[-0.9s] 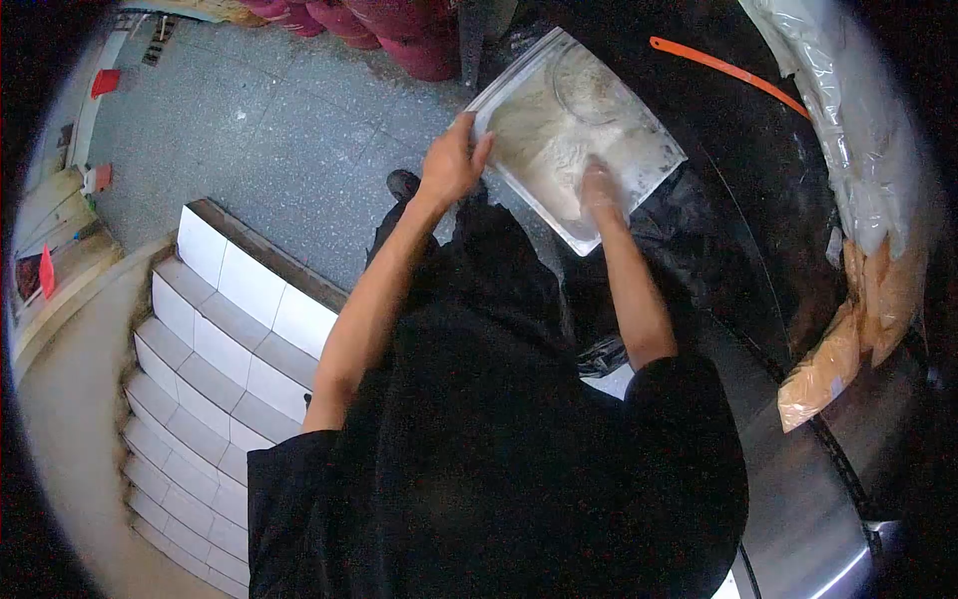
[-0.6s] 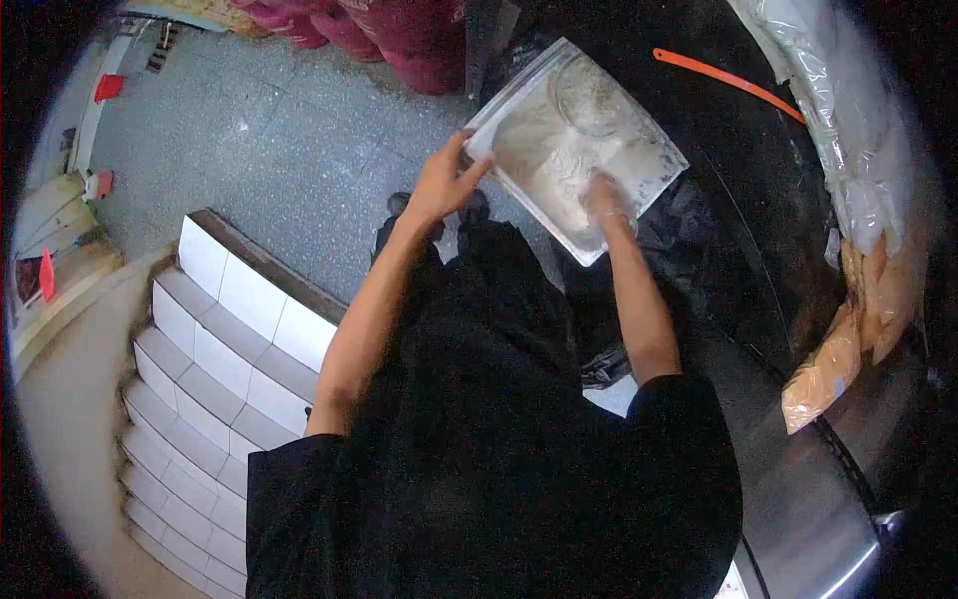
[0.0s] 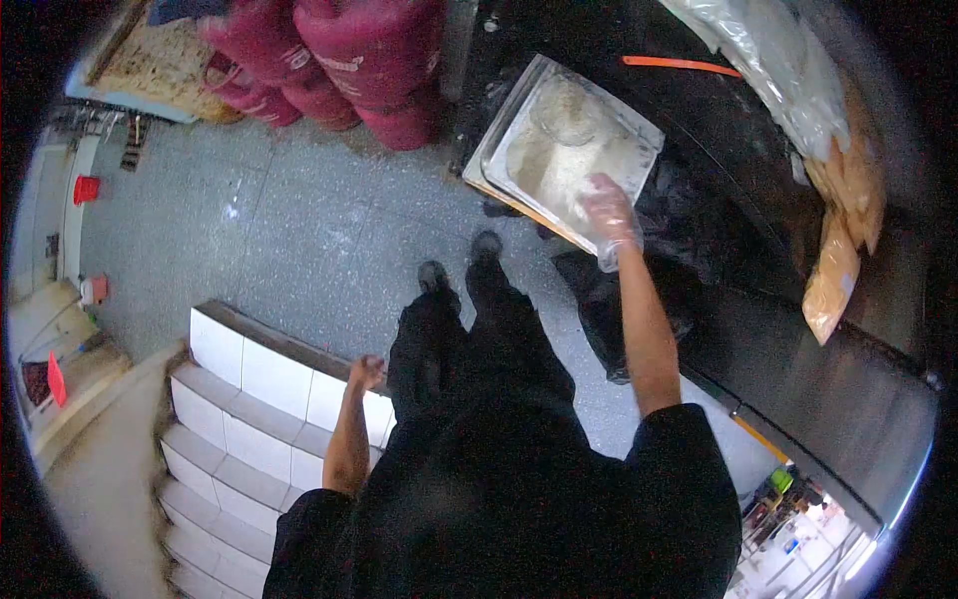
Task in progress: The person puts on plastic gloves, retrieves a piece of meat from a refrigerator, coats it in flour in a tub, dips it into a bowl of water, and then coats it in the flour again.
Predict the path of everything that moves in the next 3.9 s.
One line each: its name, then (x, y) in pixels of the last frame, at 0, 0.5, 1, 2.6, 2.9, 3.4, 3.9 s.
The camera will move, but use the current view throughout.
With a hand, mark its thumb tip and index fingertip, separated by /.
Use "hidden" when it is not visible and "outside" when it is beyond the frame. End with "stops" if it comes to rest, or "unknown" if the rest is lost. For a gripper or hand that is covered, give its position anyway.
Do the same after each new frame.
flour-coated piece of meat: (585, 195) (667, 414) (623, 528) (707, 537) (703, 527) (736, 527) (746, 528)
left hand: (371, 355)/(376, 355) (438, 304)/(433, 298) (598, 407)/(596, 403) (747, 457)/(746, 455) (767, 488)/(765, 485) (769, 473)/(769, 471) (775, 485)/(776, 482)
right hand: (586, 201)/(590, 184) (665, 428)/(673, 421) (621, 532)/(619, 533) (708, 537)/(705, 539) (705, 527)/(700, 529) (737, 528)/(735, 529) (746, 528)/(745, 529)

